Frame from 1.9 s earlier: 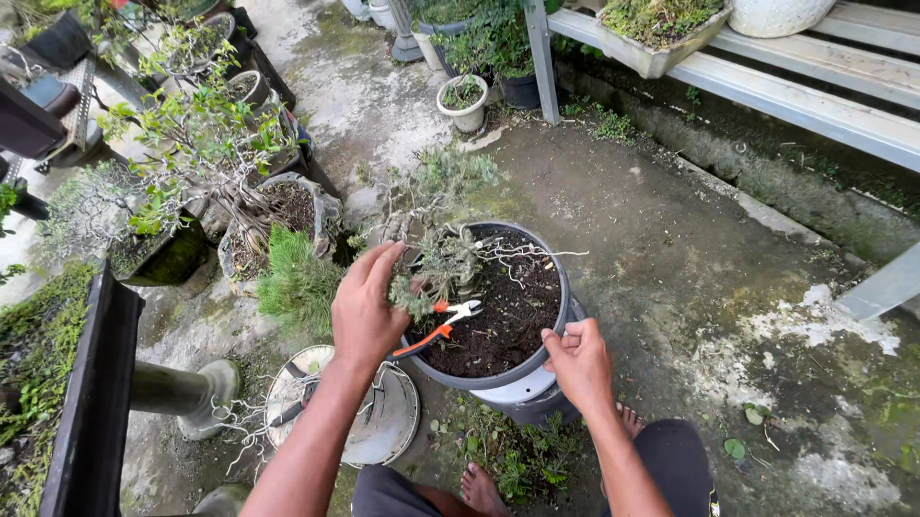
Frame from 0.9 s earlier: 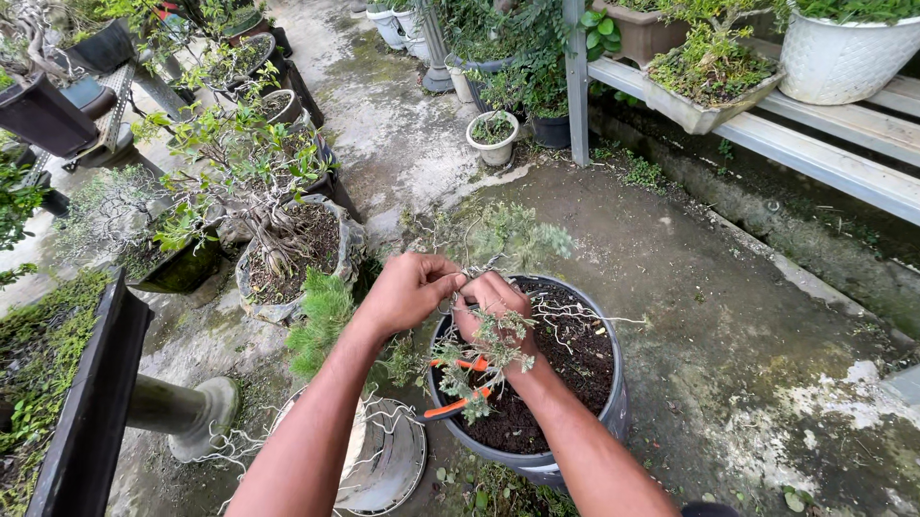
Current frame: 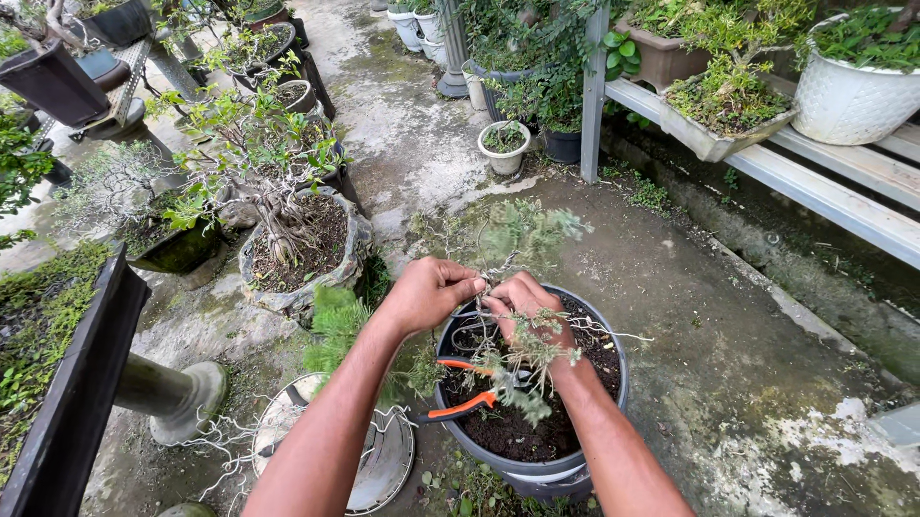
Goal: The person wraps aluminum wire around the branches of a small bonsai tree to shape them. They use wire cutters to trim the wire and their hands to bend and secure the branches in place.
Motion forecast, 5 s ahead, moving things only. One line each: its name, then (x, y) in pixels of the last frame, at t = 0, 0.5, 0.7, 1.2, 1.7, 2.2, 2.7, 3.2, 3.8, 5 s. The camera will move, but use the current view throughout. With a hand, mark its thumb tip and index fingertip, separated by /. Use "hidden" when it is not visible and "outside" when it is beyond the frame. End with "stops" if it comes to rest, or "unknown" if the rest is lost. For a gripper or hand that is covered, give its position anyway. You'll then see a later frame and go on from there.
right hand: (492, 295)/(497, 301) (499, 293)/(505, 280) (495, 287)/(499, 279) (492, 285)/(499, 281) (500, 286)/(511, 286) (489, 280)/(493, 282) (513, 278)/(517, 282) (510, 278)/(515, 283) (495, 255)/(500, 256) (493, 308)/(492, 315)

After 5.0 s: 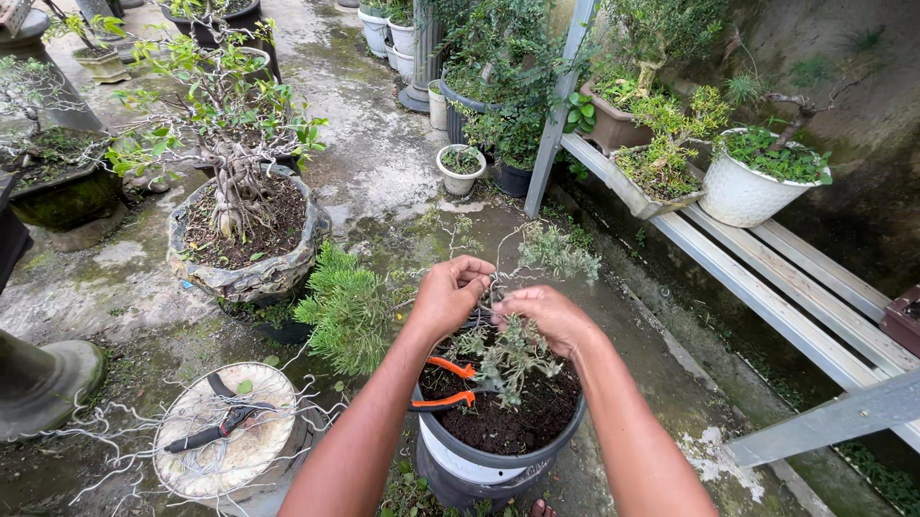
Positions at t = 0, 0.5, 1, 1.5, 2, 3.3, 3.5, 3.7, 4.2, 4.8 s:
piece of aluminum wire: (493, 287) (509, 296) (511, 289) (510, 297) (509, 292) stops
right hand: (497, 306)/(494, 313) (526, 306)/(530, 318) (522, 298)/(526, 311) (523, 318)/(530, 326) (525, 310)/(527, 324) (511, 334)/(513, 335) (515, 342)/(517, 335) (514, 334)/(508, 327) (500, 342)/(497, 339) (515, 329)/(518, 335)

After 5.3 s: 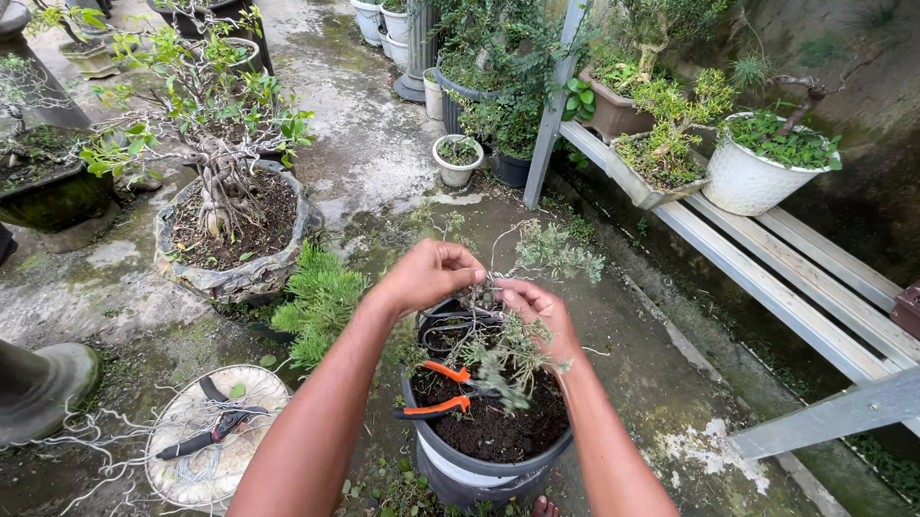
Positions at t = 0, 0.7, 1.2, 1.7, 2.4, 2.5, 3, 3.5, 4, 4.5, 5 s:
small juniper bonsai tree: (489, 303) (494, 306) (490, 302) (494, 305) (497, 307) (497, 306) (498, 299) (504, 298) stops
left hand: (481, 281)/(485, 278) (487, 285)/(492, 280) (482, 284)/(481, 258) (486, 286)/(488, 262) (492, 293)/(495, 291) (491, 302)/(498, 301) (490, 279)/(494, 277) (493, 303)/(488, 290) (497, 292)/(486, 285) (500, 288)/(490, 290) (503, 279)/(499, 287)
right hand: (507, 293)/(499, 280) (502, 285)/(502, 291) (501, 285)/(504, 288) (511, 265)/(503, 275) (509, 259)/(503, 273) (507, 258)/(501, 271) (513, 258)/(510, 274) (510, 257)/(520, 287) (515, 263)/(525, 286) stops

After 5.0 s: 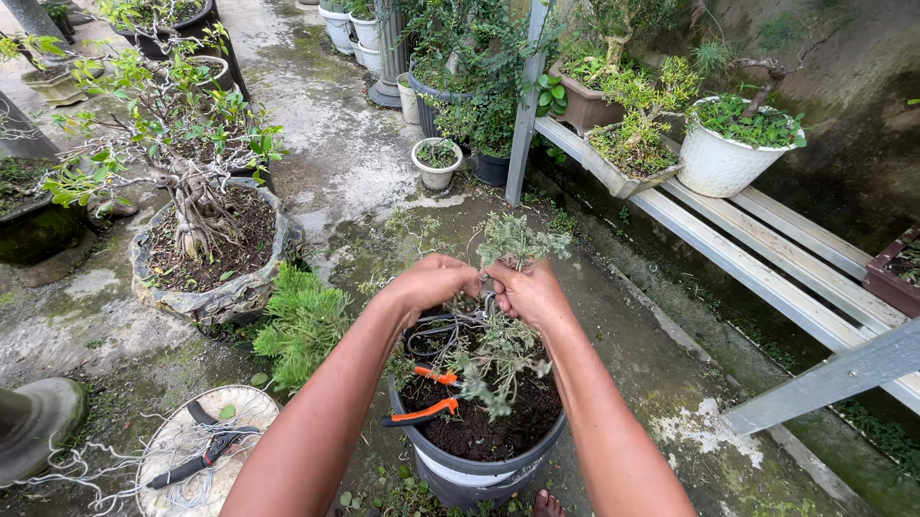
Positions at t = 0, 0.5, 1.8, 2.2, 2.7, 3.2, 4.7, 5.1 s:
left hand: (478, 280)/(475, 288) (476, 269)/(483, 258) (483, 250)/(480, 247) (477, 254)/(475, 256) (490, 295)/(500, 291) (462, 278)/(464, 260) (467, 291)/(468, 275) (467, 295)/(470, 276)
right hand: (493, 268)/(501, 291) (492, 271)/(501, 290) (493, 269)/(496, 292) (490, 269)/(496, 292) (489, 274)/(492, 296) (502, 266)/(492, 279) (477, 293)/(474, 289) (483, 290)/(485, 290)

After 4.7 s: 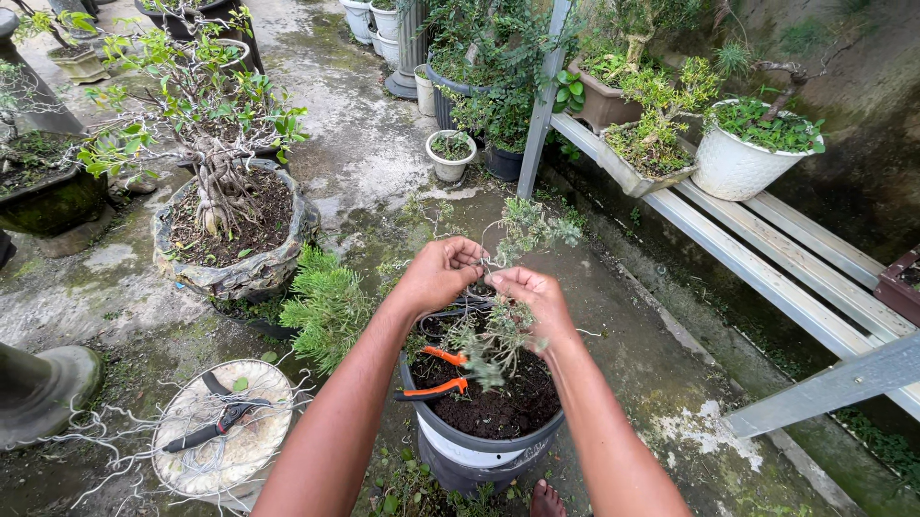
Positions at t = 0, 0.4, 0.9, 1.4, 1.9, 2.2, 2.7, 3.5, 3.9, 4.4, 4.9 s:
piece of aluminum wire: (484, 267) (487, 266) (491, 267) (494, 266) (494, 275) (497, 266) (492, 263) (497, 253) (496, 253) (502, 262) (504, 271)
left hand: (483, 273)/(485, 257) (484, 276)/(487, 258) (481, 278)/(483, 254) (484, 268)/(484, 261) (480, 283)/(476, 279) (487, 279)/(483, 281) (486, 260)/(490, 260) (487, 267)/(497, 246) (490, 268)/(483, 230) (491, 262)/(490, 252) (491, 263)/(497, 256)
right hand: (494, 275)/(491, 272) (498, 274)/(500, 274) (498, 275)/(499, 278) (520, 326)/(510, 316) (513, 270)/(507, 274) (503, 269)/(504, 267) (501, 267)/(504, 269) (511, 261)/(513, 261) (504, 254)/(507, 244) (518, 258)/(512, 260) (516, 278)/(518, 277)

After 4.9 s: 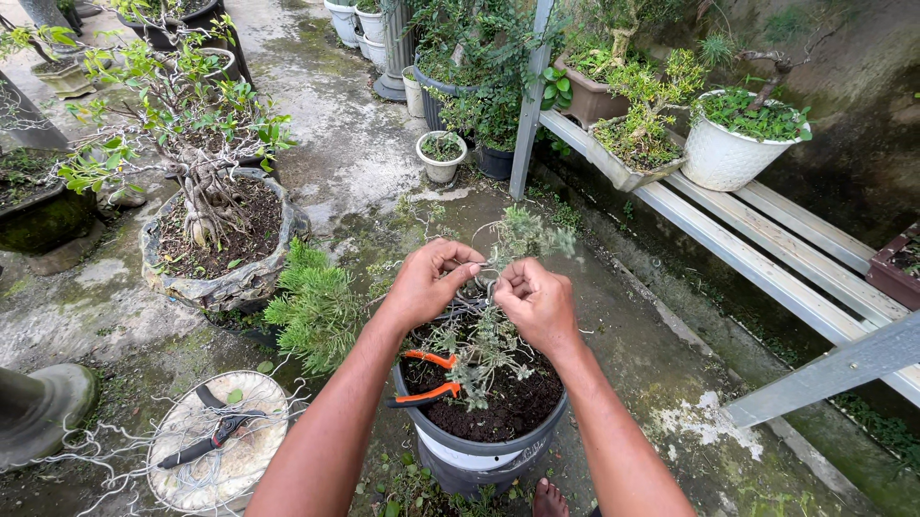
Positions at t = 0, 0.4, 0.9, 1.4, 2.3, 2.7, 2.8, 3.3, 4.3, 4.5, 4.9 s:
piece of aluminum wire: (489, 276) (483, 277) (483, 268) (483, 262) (482, 256) (484, 270) (483, 271) (488, 269) stops
right hand: (502, 282)/(503, 281) (495, 290)/(493, 287) (479, 281)/(484, 275) (483, 264)/(488, 258) (497, 258)/(487, 247) (492, 285)/(491, 290) (492, 290)/(490, 292) (499, 286)/(496, 288) (513, 265)/(508, 263) (506, 274)/(505, 267) (512, 268)/(512, 269)

